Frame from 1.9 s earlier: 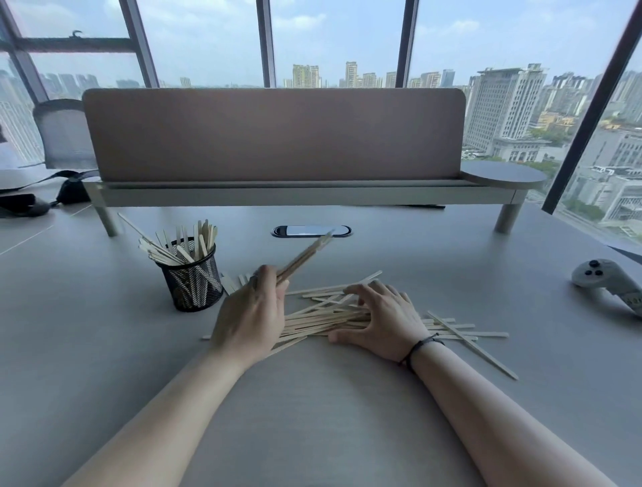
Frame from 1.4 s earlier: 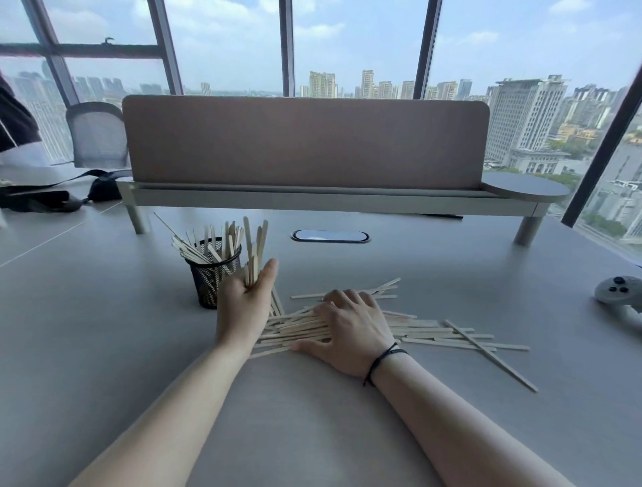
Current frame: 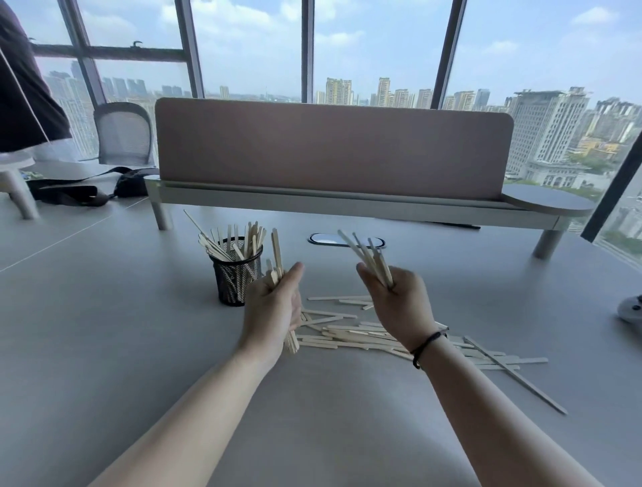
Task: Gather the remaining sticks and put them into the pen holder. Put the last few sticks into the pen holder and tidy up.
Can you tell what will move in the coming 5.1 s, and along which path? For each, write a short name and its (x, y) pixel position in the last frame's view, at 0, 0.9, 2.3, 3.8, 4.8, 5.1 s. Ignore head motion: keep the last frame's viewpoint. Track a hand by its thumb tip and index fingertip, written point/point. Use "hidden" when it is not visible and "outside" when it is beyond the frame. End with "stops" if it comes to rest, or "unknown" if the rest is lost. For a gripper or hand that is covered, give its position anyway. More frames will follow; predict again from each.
bundle of wooden sticks: (281, 291) (290, 304) (284, 321) (224, 243) hidden hidden
bundle of wooden sticks: (381, 273) (372, 251) (334, 334) (240, 246) hidden hidden
left hand: (300, 269)/(282, 305) (313, 284)/(296, 321) (312, 282)/(285, 318) (215, 200)/(212, 231) (258, 211)/(262, 220) (320, 308)/(307, 286)
right hand: (359, 266)/(393, 295) (344, 238)/(356, 274) (306, 285)/(336, 319) (241, 234)/(245, 215) (302, 286)/(306, 261) (370, 314)/(379, 290)

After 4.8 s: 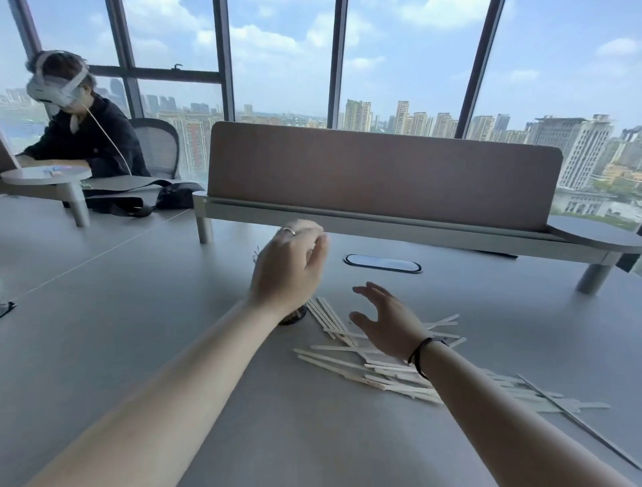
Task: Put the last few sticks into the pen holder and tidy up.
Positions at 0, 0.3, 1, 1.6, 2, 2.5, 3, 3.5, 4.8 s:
pile of wooden sticks: (396, 372) (396, 372) (408, 377) (397, 378) (390, 371) (409, 370) (399, 364) (396, 365) (401, 354)
left hand: (322, 236)/(321, 245) (372, 335)/(353, 310) (421, 367)/(406, 344) (360, 475)/(391, 357) (412, 416)/(396, 340) (410, 396)/(388, 341) (388, 383)/(357, 324) (403, 392)/(374, 330) (392, 371)/(384, 356)
right hand: (352, 310)/(353, 285) (423, 345)/(427, 320) (421, 347)/(427, 318) (409, 349)/(409, 312) (403, 346)/(403, 328) (427, 337)/(432, 330) (434, 351)/(448, 325) (416, 344)/(418, 314) (405, 372)/(419, 343)

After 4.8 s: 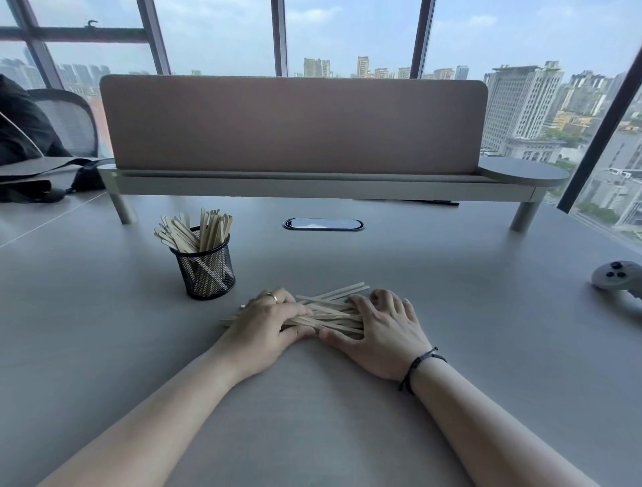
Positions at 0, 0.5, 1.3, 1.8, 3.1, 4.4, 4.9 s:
pile of wooden sticks: (326, 311) (327, 312) (317, 317) (307, 317) (347, 315) (366, 324) (366, 324)
bundle of wooden sticks: hidden hidden (274, 276) (248, 268) (190, 289) (215, 301) (227, 299)
bundle of wooden sticks: hidden hidden hidden hidden hidden (289, 269) (270, 229)
left hand: (315, 330)/(311, 315) (298, 317)/(300, 315) (269, 281)/(259, 292) (263, 271)/(240, 296) (209, 241)/(188, 285) (258, 261)/(229, 302) (248, 259)/(257, 279)
right hand: (323, 329)/(348, 298) (328, 333)/(353, 283) (327, 339)/(367, 257) (319, 336)/(333, 290) (251, 325)/(295, 322) (290, 270)/(311, 286) (262, 229)/(290, 255)

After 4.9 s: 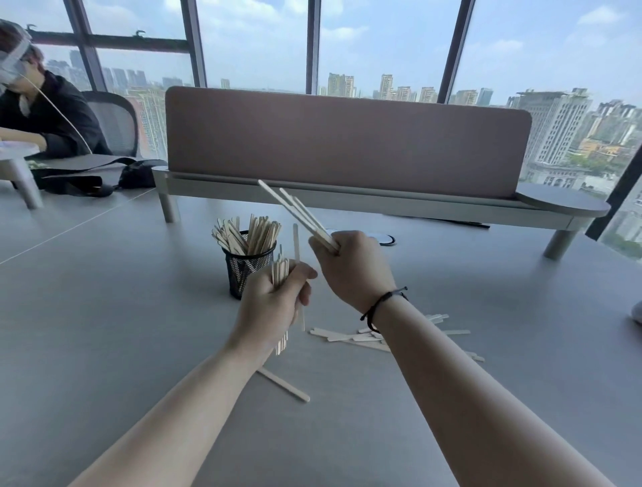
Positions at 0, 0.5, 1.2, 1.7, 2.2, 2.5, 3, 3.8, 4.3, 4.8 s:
bundle of wooden sticks: (281, 301) (286, 306) (306, 302) (294, 294) (276, 306) (279, 306) (273, 313) (242, 224) (237, 239) (240, 245)
bundle of wooden sticks: (326, 239) (343, 246) (354, 241) (352, 276) (337, 304) (339, 307) (334, 314) (270, 219) (251, 226) (255, 240)
left hand: (301, 265)/(311, 285) (308, 258)/(303, 308) (346, 317)/(336, 317) (336, 314)/(293, 312) (311, 278)/(283, 298) (309, 273)/(291, 302) (299, 266)/(280, 299) (251, 193)/(237, 175) (243, 205)/(253, 217) (234, 205)/(246, 227)
right hand: (318, 238)/(343, 265) (316, 205)/(343, 241) (325, 216)/(337, 260) (327, 248)/(339, 277) (312, 261)/(325, 295) (312, 269)/(332, 305) (307, 265)/(335, 300) (279, 162)/(273, 202) (237, 196)/(248, 218) (247, 202)/(259, 185)

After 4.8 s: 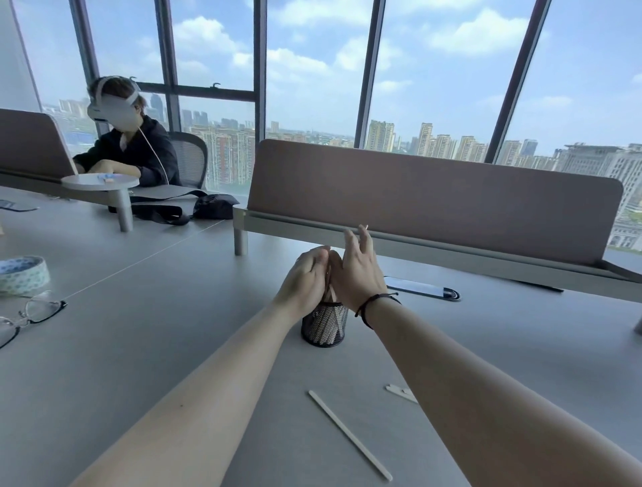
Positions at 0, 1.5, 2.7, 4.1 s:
pile of wooden sticks: (403, 393) (474, 422) (456, 400) (443, 397)
left hand: (321, 252)/(332, 275) (486, 481)/(466, 390) (446, 401)/(449, 394) (450, 413)/(431, 386)
right hand: (333, 250)/(342, 233) (489, 369)/(476, 359) (446, 406)/(452, 388) (450, 407)/(454, 387)

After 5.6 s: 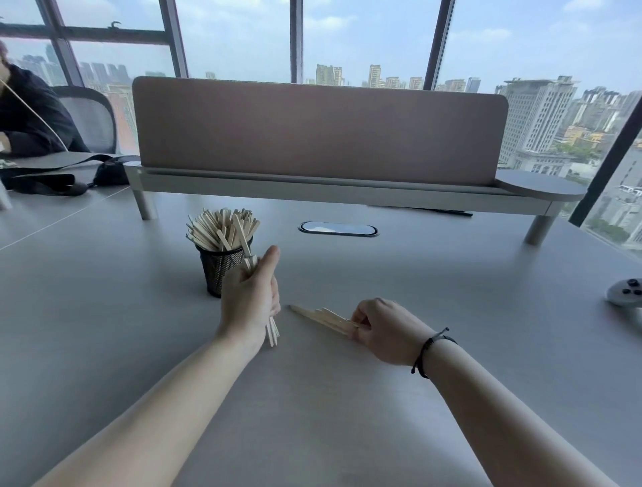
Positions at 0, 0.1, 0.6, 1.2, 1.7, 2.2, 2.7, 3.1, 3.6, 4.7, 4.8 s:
small bundle of wooden sticks: (257, 286) (253, 283) (265, 293) (305, 323) (311, 327) (303, 321) (303, 321) (303, 326) (301, 322) (257, 295) (260, 298)
small bundle of wooden sticks: (339, 322) (339, 322) (339, 318) (394, 273) (402, 288) (388, 300) (400, 305) (397, 311) (391, 314) (334, 322) (334, 326)
single wooden stick: hidden hidden hidden (365, 315) (356, 316) (338, 334) (333, 329) (333, 331) (333, 335) (313, 345) (311, 342)
left hand: (277, 249)/(257, 286) (272, 247)/(254, 286) (287, 256)/(265, 291) (347, 316)/(340, 315) (319, 320)/(324, 319) (313, 331)/(306, 337) (307, 338)/(307, 339) (312, 342)/(298, 344) (306, 346)/(307, 341) (286, 260)/(256, 283) (293, 265)/(261, 290)
right hand: (354, 327)/(357, 332) (355, 327)/(362, 333) (356, 323)/(357, 322) (383, 264)/(369, 271) (384, 255)/(412, 292) (359, 268)/(388, 302) (373, 266)/(405, 296) (369, 267)/(400, 298) (363, 277)/(388, 306) (335, 335)/(344, 343) (332, 332)/(339, 338)

